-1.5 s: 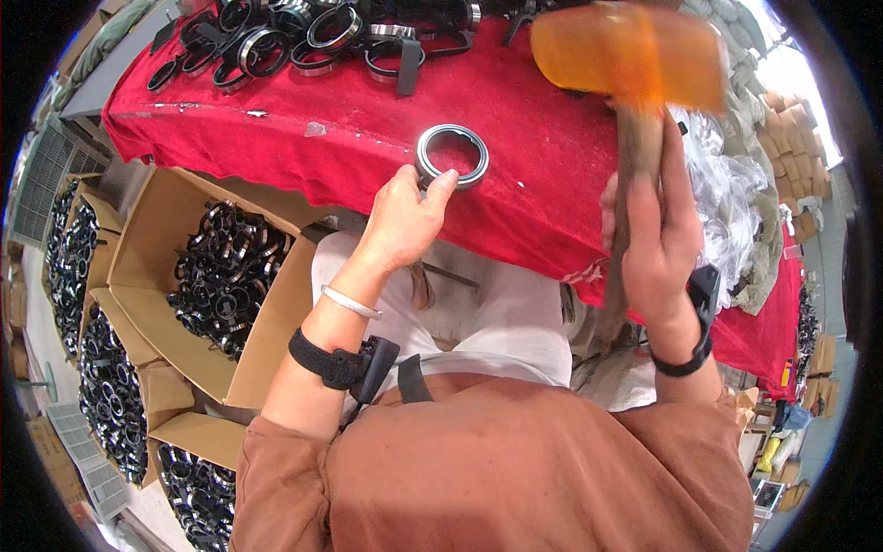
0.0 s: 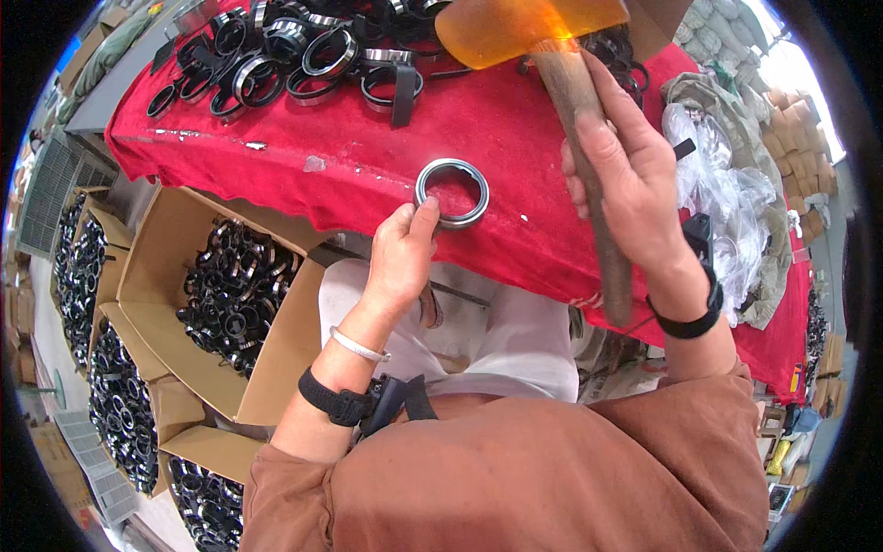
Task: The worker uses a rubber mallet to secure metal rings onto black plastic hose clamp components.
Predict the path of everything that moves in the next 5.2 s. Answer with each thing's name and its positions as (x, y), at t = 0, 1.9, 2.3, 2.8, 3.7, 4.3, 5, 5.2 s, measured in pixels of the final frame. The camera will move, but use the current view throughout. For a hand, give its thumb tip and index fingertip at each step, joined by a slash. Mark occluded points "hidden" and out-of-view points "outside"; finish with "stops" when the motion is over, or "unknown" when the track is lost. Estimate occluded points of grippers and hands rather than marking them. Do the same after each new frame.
orange rubber mallet with wooden handle: (563, 80) (592, 195) (581, 196) (576, 193) (511, 72) (531, 165) (545, 236) (554, 235)
black clamp with metal ring: (392, 87) (392, 87) (399, 33) (444, 183) stops
left hand: (433, 205)/(433, 226) (258, 139)/(246, 150) (423, 59)/(390, 63) (420, 219)/(420, 238) (433, 192)/(435, 218) (435, 189)/(434, 219) (409, 179)/(435, 216) (444, 195)/(434, 224)
right hand: (566, 136)/(566, 76) (601, 229)/(607, 188) (593, 233)/(595, 192) (589, 233)/(590, 196) (546, 174)/(541, 101) (553, 208)/(553, 166) (565, 292)/(570, 243) (577, 279)/(575, 272)

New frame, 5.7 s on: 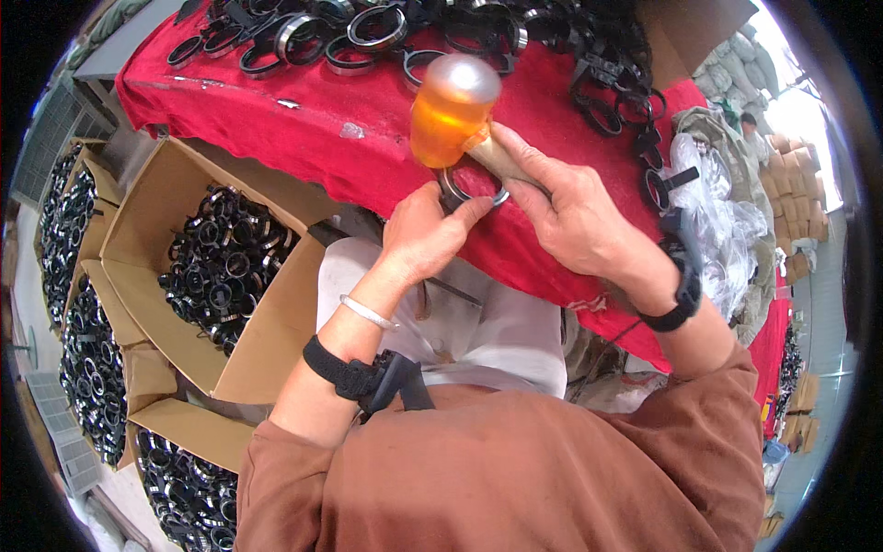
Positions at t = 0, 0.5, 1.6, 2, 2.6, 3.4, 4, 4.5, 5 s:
orange rubber mallet with wooden handle: (480, 141) (512, 123) (635, 181) (575, 217) (594, 182) (607, 185) (585, 210) (496, 122) (561, 162)
black clamp with metal ring: (472, 186) (475, 176) (472, 174) (440, 178) hidden hidden hidden hidden hidden
black clamp with metal ring: (421, 66) (421, 66) (421, 66) (421, 66) (421, 66) (494, 111) (474, 165) stops
left hand: (483, 197)/(452, 203) (487, 196)/(453, 198) (437, 158)/(455, 203) (392, 169)/(411, 206) (392, 73)/(411, 57) (486, 97)/(496, 124) (459, 168)/(465, 203) (466, 170)/(474, 201) (458, 171)/(470, 207)
right hand: (520, 181)/(501, 126) (541, 152)/(536, 99) (611, 242)/(632, 177) (581, 268)/(595, 217) (604, 219)/(607, 184) (612, 218)/(613, 186) (594, 258)/(615, 202) (527, 163)/(516, 111) (574, 205)/(578, 160)

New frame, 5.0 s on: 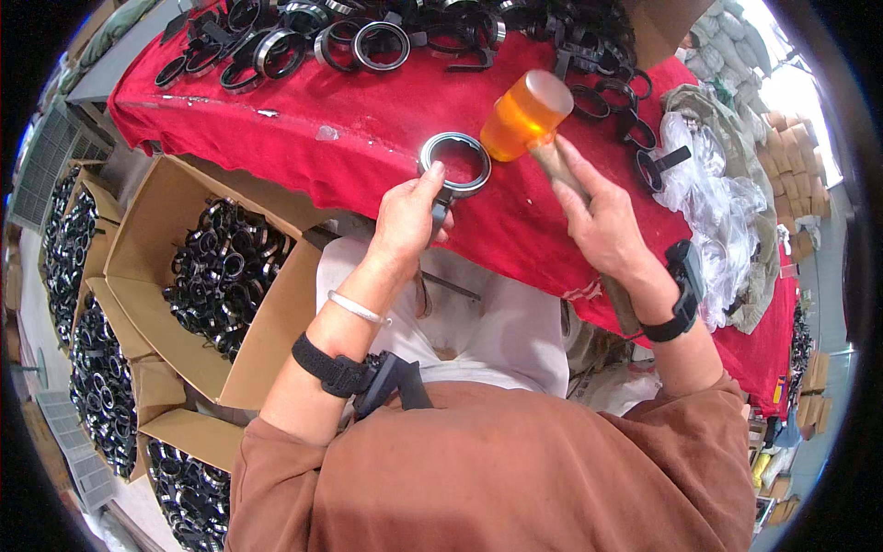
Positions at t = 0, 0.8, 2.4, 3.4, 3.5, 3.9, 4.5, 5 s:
orange rubber mallet with wooden handle: (544, 149) (550, 194) (588, 173) (474, 132) (478, 129) (529, 146) (572, 156) (562, 157)
left hand: (438, 165)/(454, 201) (453, 173)/(449, 208) (425, 159)/(456, 199) (473, 199)/(465, 202) (476, 197)/(468, 202) (470, 199)/(456, 200) (301, 77)/(279, 94) (231, 58)/(182, 71)
right hand: (559, 192)/(561, 146) (575, 248)/(574, 185) (590, 240)/(603, 179) (506, 168)/(508, 110) (501, 178)/(502, 122) (545, 192)/(546, 151) (582, 194)/(585, 157) (585, 185)/(578, 156)

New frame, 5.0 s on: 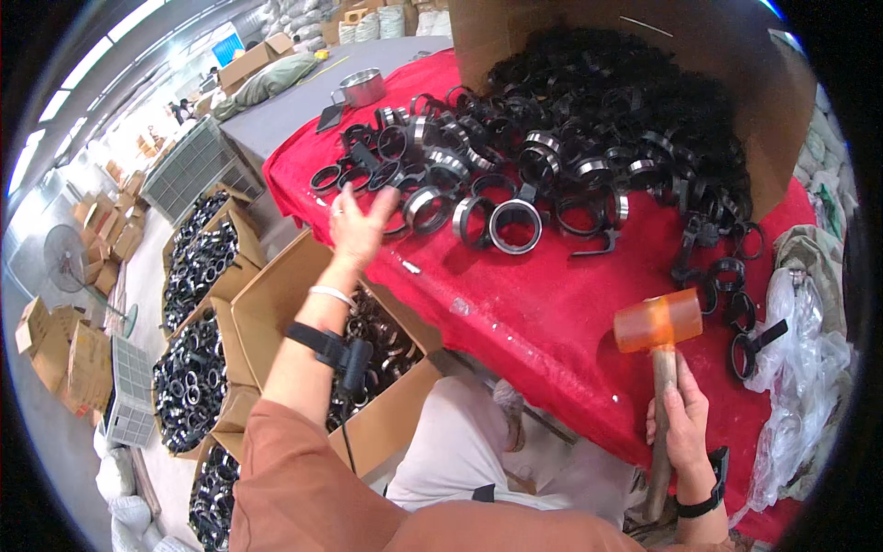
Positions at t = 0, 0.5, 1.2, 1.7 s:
orange rubber mallet with wooden handle: (664, 353) (649, 356) (413, 250) (578, 248)
pile of black clamps with metal rings: (425, 172) (425, 172) (459, 179) (530, 184)
left hand: (390, 196)/(344, 186) (352, 146)/(321, 146) (377, 162)/(382, 149) (513, 153)/(485, 167)
right hand: (675, 386)/(680, 350) (662, 385)/(659, 354) (422, 271)/(423, 237) (588, 274)/(586, 251)

